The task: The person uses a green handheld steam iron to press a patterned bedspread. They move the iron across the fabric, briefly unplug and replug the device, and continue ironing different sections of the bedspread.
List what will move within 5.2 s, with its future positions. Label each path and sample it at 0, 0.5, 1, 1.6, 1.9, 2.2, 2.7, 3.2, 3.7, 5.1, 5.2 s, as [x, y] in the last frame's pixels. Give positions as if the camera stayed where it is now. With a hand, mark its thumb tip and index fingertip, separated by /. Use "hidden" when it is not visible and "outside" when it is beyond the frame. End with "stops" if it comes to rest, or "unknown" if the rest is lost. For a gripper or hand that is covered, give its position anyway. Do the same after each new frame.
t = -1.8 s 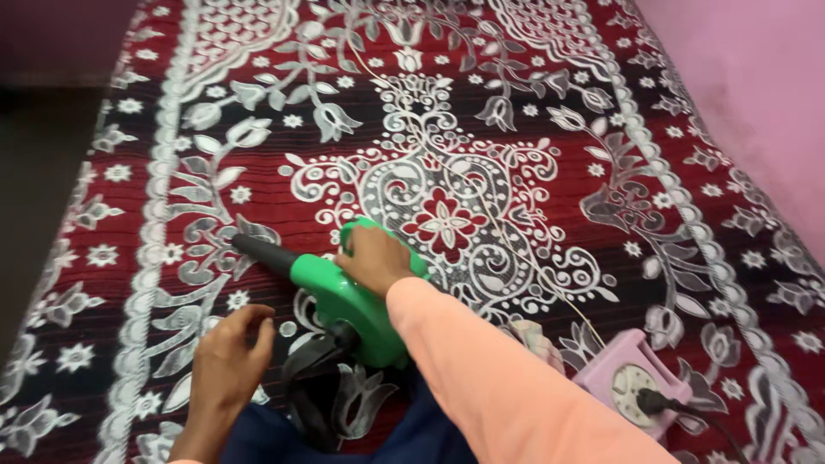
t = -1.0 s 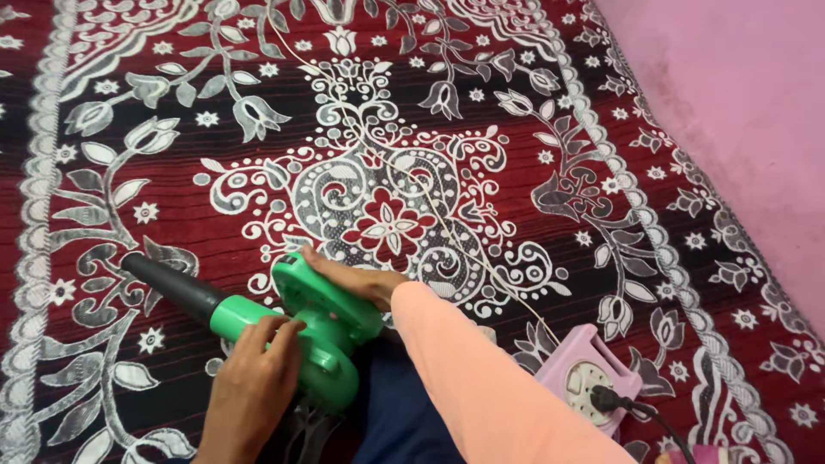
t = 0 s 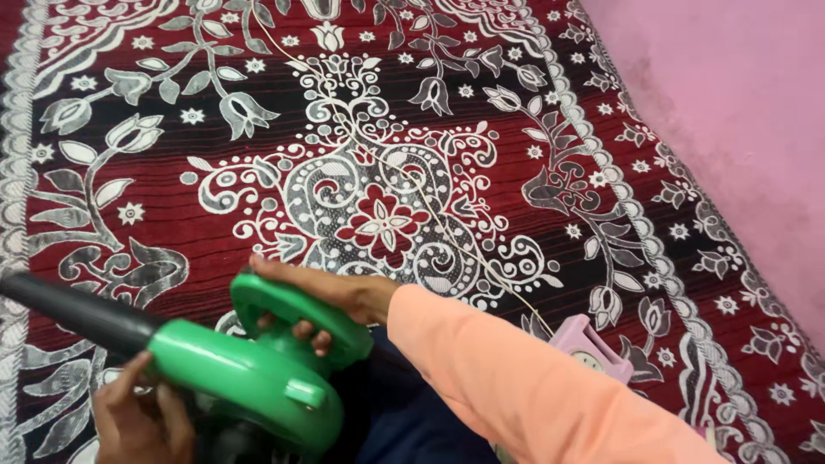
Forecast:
green handheld blower with black nozzle: [245, 367] [202, 353] [204, 365] [188, 380] [191, 378] [191, 385] [219, 408] [226, 431] [230, 437] [206, 438] [203, 435]
left hand: [165, 385]/[143, 359] [82, 338]/[83, 321] [235, 368]/[125, 335] [215, 372]/[87, 354] [213, 372]/[100, 352] [217, 381]/[102, 365] [236, 379]/[110, 370] [247, 412]/[153, 416] [246, 416]/[137, 423] [230, 405]/[140, 428] [222, 405]/[141, 426]
right hand: [257, 261]/[270, 331] [250, 224]/[235, 303] [256, 245]/[243, 314] [242, 262]/[235, 333] [239, 262]/[222, 334] [237, 269]/[228, 339] [242, 296]/[245, 364] [251, 328]/[253, 391] [246, 331]/[250, 395] [189, 341]/[221, 393] [179, 342]/[218, 394]

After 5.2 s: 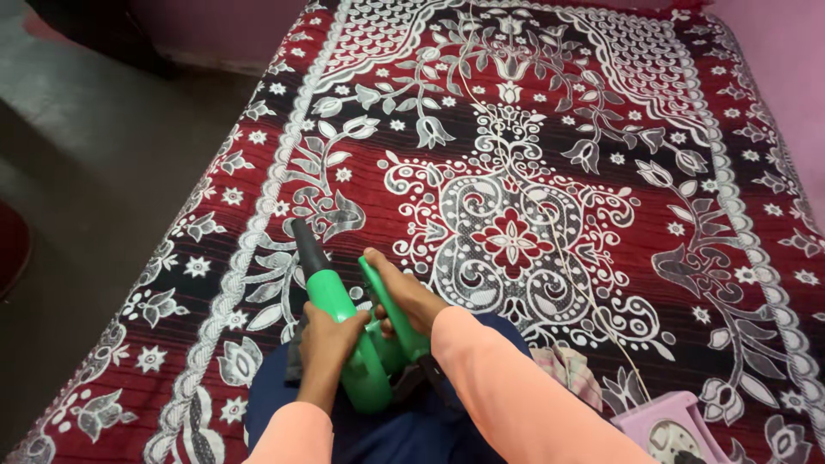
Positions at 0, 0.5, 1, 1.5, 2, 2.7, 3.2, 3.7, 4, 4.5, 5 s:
green handheld blower with black nozzle: [355, 325] [331, 286] [314, 253] [310, 210] [309, 234] [288, 254] [295, 251] [312, 257] [316, 256] [311, 248] [310, 249]
left hand: [368, 314]/[316, 309] [344, 279]/[292, 274] [327, 246]/[279, 242] [325, 204]/[282, 192] [322, 222]/[270, 209] [302, 243]/[242, 245] [310, 242]/[256, 229] [328, 252]/[276, 218] [332, 250]/[279, 219] [325, 240]/[269, 222] [330, 240]/[268, 228]
right hand: [370, 252]/[374, 299] [340, 212]/[347, 258] [329, 188]/[330, 233] [334, 152]/[329, 196] [332, 174]/[327, 211] [279, 186]/[298, 226] [304, 186]/[303, 223] [348, 201]/[335, 247] [351, 201]/[340, 247] [335, 190]/[331, 236] [315, 190]/[322, 227]

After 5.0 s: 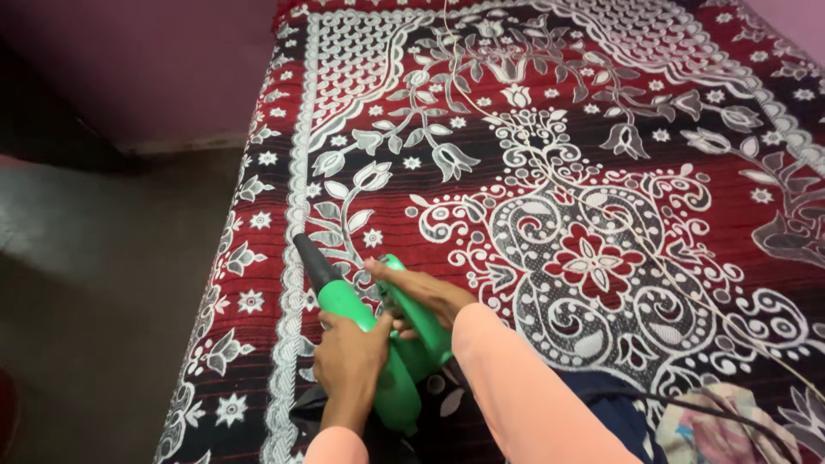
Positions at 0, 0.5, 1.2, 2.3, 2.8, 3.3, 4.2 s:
green handheld blower with black nozzle: [374, 333] [379, 340] [382, 338] [386, 326] stops
left hand: [393, 313]/[315, 318] [401, 321]/[321, 304] [395, 333]/[336, 298] [396, 332]/[343, 286] [404, 330]/[344, 283] stops
right hand: [368, 262]/[382, 301] [383, 280]/[389, 300] [395, 281]/[398, 306] [408, 282]/[410, 309] [411, 283]/[412, 310] [412, 286]/[413, 312] [415, 286]/[409, 304]

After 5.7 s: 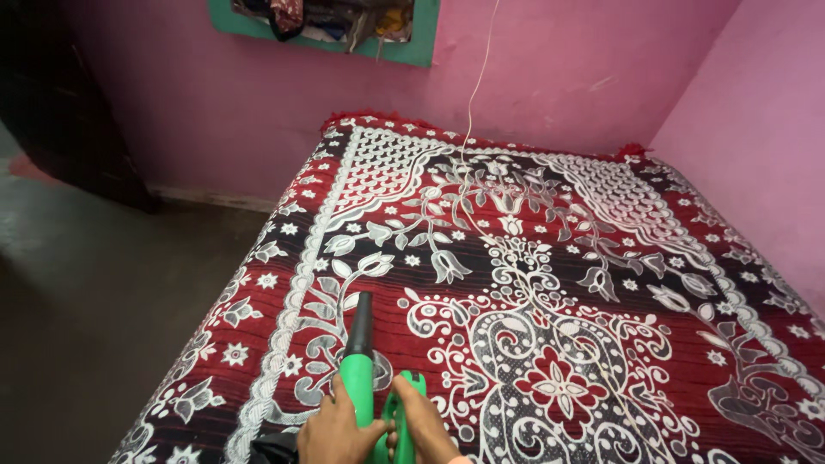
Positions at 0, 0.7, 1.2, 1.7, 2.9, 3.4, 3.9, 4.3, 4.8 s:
green handheld blower with black nozzle: [365, 415] [366, 413] [376, 416] [405, 418] [437, 458] [442, 459] [441, 452] [482, 432] outside
left hand: [388, 427]/[330, 372] [388, 432]/[334, 370] [395, 434]/[342, 369] [430, 439]/[373, 372] outside/[416, 383] [455, 463]/[419, 383] [463, 453]/[423, 373] [510, 436]/[459, 359] outside/[413, 390]
right hand: [397, 378]/[391, 403] [400, 383]/[393, 411] [411, 384]/[402, 413] [444, 387]/[435, 404] [465, 398]/[461, 423] [468, 404]/[467, 437] [465, 410]/[470, 425] [505, 393]/[503, 410] [458, 415]/[454, 431]

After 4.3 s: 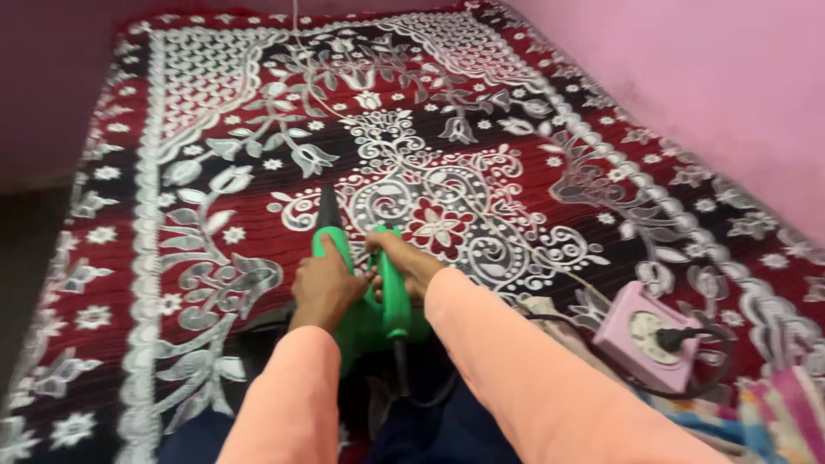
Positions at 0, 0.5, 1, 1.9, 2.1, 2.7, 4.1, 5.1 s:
green handheld blower with black nozzle: [351, 286] [317, 329] [280, 351] [271, 362] [298, 346] [310, 345] [316, 338] [330, 197]
left hand: [373, 279]/[314, 235] [335, 324]/[282, 278] [295, 344]/[244, 291] [289, 346]/[224, 296] [314, 338]/[233, 307] [327, 338]/[270, 313] [329, 344]/[279, 321] [339, 192]/[299, 170]
right hand: [361, 247]/[365, 262] [327, 281]/[329, 296] [277, 300]/[287, 313] [270, 304]/[280, 317] [301, 292]/[308, 308] [342, 314]/[333, 332] [337, 306]/[348, 326] [346, 185]/[347, 195]

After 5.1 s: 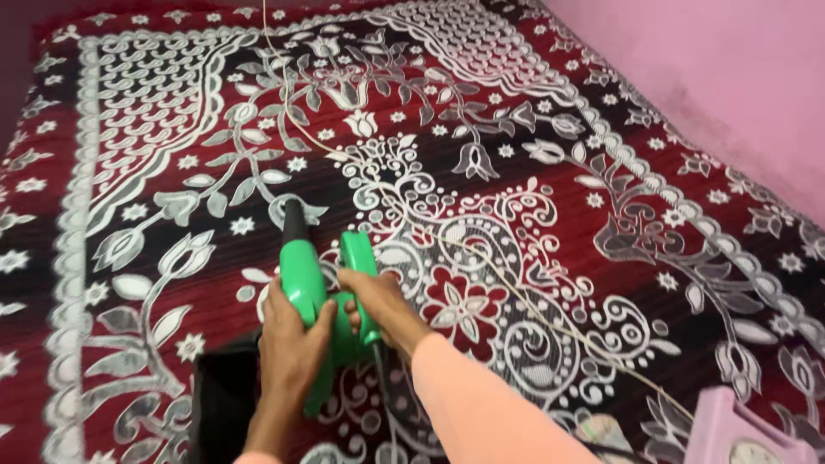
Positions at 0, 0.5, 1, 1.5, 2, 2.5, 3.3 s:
green handheld blower with black nozzle: [320, 299] [319, 293] [309, 307] [311, 296] [300, 275] [291, 326] [254, 367]
left hand: [331, 295]/[274, 264] [330, 290]/[276, 263] [332, 305]/[272, 258] [330, 290]/[267, 250] [320, 283]/[277, 250] [308, 315]/[225, 278] [263, 367]/[195, 323]
right hand: [341, 278]/[344, 289] [335, 261]/[339, 279] [336, 263]/[341, 280] [332, 253]/[340, 271] [328, 243]/[323, 258] [308, 284]/[322, 292] [269, 325]/[275, 341]

